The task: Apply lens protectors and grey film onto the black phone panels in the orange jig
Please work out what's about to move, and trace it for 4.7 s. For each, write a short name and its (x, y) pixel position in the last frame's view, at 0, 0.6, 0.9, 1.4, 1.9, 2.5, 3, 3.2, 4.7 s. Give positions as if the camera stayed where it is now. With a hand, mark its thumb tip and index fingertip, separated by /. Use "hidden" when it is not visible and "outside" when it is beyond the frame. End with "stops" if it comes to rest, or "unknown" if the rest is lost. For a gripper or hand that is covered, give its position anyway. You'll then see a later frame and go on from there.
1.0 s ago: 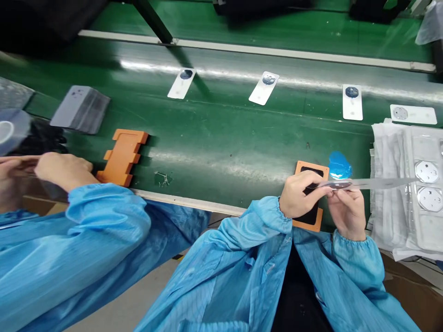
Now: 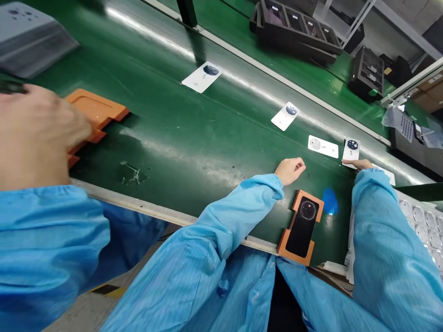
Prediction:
white and grey phone back panel: (346, 172) (332, 190) (307, 155) (300, 159) (293, 156) (317, 171) (321, 182) (322, 182) (326, 189)
round lens protector: hidden hidden (397, 225) (388, 233) (308, 209) stops
round blue peel-off film: hidden hidden (295, 168) (293, 172) (294, 165) (319, 181) hidden hidden hidden
left hand: (304, 168)/(303, 171) (309, 180)/(314, 179) (301, 159)/(294, 157) (301, 162)/(293, 158) (289, 149)/(291, 151) (317, 179)/(311, 175) (317, 184)/(317, 180) (317, 185)/(317, 180) (318, 192)/(322, 184)

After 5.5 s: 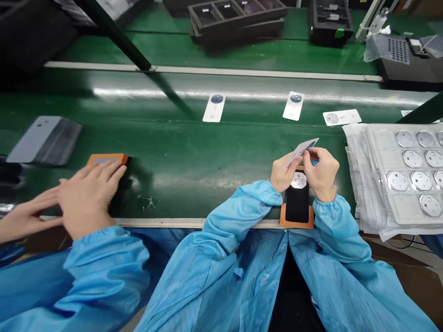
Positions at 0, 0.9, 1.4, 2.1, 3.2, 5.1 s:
white and grey phone back panel: (302, 149) (294, 191) (297, 196) (296, 201) (296, 195) (313, 111)
left hand: (301, 158)/(305, 151) (290, 190)/(301, 182) (289, 194)/(299, 188) (287, 197)/(298, 187) (295, 173)/(297, 164) (294, 157)/(295, 160)
right hand: (306, 152)/(305, 153) (325, 185)/(320, 176) (316, 194)/(303, 186) (307, 196)/(297, 180) (309, 208)/(301, 188) unknown

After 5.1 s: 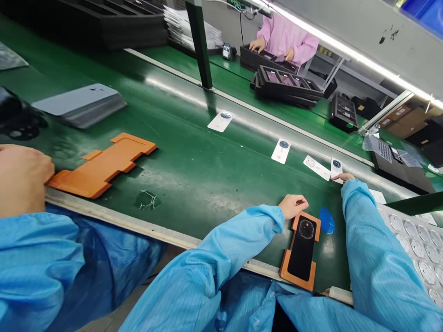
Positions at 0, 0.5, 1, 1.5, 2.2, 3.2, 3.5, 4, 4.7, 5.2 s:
white and grey phone back panel: hidden hidden (345, 166) (330, 205) (282, 175) (295, 181) (308, 200) (315, 205) (319, 208) (314, 206)
round lens protector: hidden hidden hidden hidden (396, 223) (305, 228) stops
round blue peel-off film: hidden hidden hidden hidden (283, 189) (299, 195) hidden hidden hidden (317, 205)
left hand: (307, 205)/(306, 208) (308, 206)/(307, 209) (306, 201)/(306, 203) (308, 205)/(309, 205) (287, 179)/(283, 177) (302, 191)/(295, 193) (309, 202)/(307, 202) (311, 209)/(313, 204) (315, 215)/(317, 205) (308, 208)/(305, 203)

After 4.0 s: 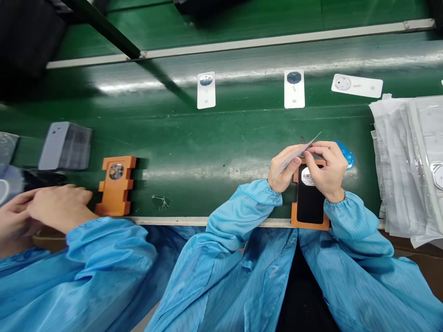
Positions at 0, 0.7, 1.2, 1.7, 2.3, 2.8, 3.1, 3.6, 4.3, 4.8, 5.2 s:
white and grey phone back panel: (299, 153) (305, 154) (303, 152) (299, 156) (325, 199) (321, 197) (320, 196) (319, 193) (365, 201) (371, 211) (357, 177)
round blue peel-off film: hidden hidden (315, 145) (345, 161) hidden hidden hidden hidden hidden hidden hidden
left hand: (299, 159)/(308, 148) (306, 164)/(312, 148) (300, 156)/(301, 149) (290, 159)/(291, 147) (305, 198)/(314, 190) (301, 192)/(305, 185) (300, 194)/(306, 186) (294, 199)/(305, 190) (343, 204)/(333, 195) (358, 218)/(356, 214) (334, 195)/(326, 188)
right hand: (308, 152)/(307, 153) (311, 152)/(307, 153) (317, 151)/(315, 154) (354, 165)/(356, 168) (335, 197)/(323, 192) (326, 195)/(317, 184) (323, 197)/(316, 183) (326, 204)/(315, 189) (346, 194)/(336, 188) (349, 199)/(333, 185) (362, 196)/(363, 181)

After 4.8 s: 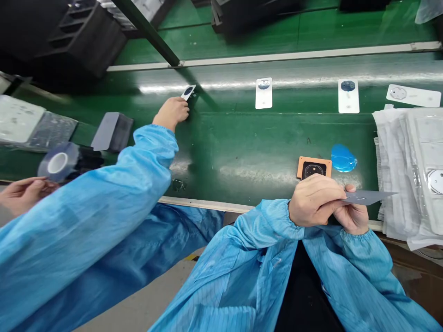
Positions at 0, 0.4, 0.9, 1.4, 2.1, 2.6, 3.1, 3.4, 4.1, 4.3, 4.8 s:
white and grey phone back panel: (360, 197) (349, 166) (320, 165) (332, 87) stops
white and grey phone back panel: (348, 96) (348, 96) (348, 96) (362, 94) (329, 93) (286, 130) (273, 130) (274, 129) (277, 130) (291, 135) (299, 142)
round lens protector: hidden hidden hidden hidden hidden outside outside (314, 174) stops
round blue peel-off film: hidden hidden hidden hidden hidden (295, 150) (286, 145) (290, 142) (295, 142) (309, 146) (314, 146)
left hand: (348, 202)/(348, 200) (330, 185)/(325, 181) (320, 173)/(314, 169) (306, 146)/(300, 149) (298, 140)/(295, 127) (295, 144)/(290, 144) (282, 131)/(280, 131) (287, 131)/(285, 135) (294, 137)/(291, 139) (297, 140)/(302, 143) (298, 149)/(306, 145)
right hand: (347, 195)/(332, 181) (356, 189)/(357, 175) (322, 167)/(323, 172) (327, 112)/(335, 107) (347, 98)/(349, 103) outside outside (326, 183)/(315, 180) (314, 180)/(308, 178) (310, 157)/(307, 158) (310, 147)/(308, 152)

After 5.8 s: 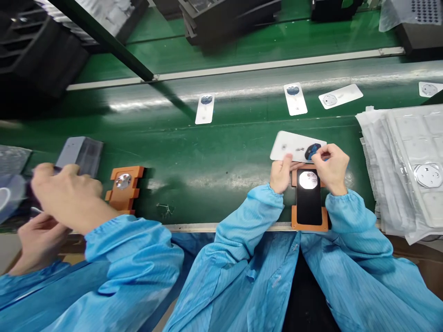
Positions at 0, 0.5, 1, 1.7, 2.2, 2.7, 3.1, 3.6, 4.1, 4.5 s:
white and grey phone back panel: (299, 148) (300, 164) (313, 194) (311, 197) (311, 197) (350, 186) (356, 185) (360, 187) (358, 184) (306, 173)
round blue peel-off film: (314, 151) (338, 165) hidden hidden hidden hidden hidden hidden hidden hidden
left hand: (290, 151)/(299, 153) (294, 172)/(301, 165) (298, 196)/(310, 189) (298, 200)/(302, 189) (298, 199)/(303, 191) (317, 189)/(312, 176) (348, 197)/(348, 196) (354, 198)/(353, 198) (344, 190)/(342, 192) (333, 193)/(325, 182)
right hand: (320, 155)/(320, 158) (345, 173)/(347, 173) (329, 198)/(314, 191) (321, 202)/(311, 187) (323, 203)/(310, 187) (351, 191)/(344, 186) (351, 182)/(343, 186) (358, 186)/(347, 183) (353, 182)/(348, 182) (332, 191)/(336, 184)

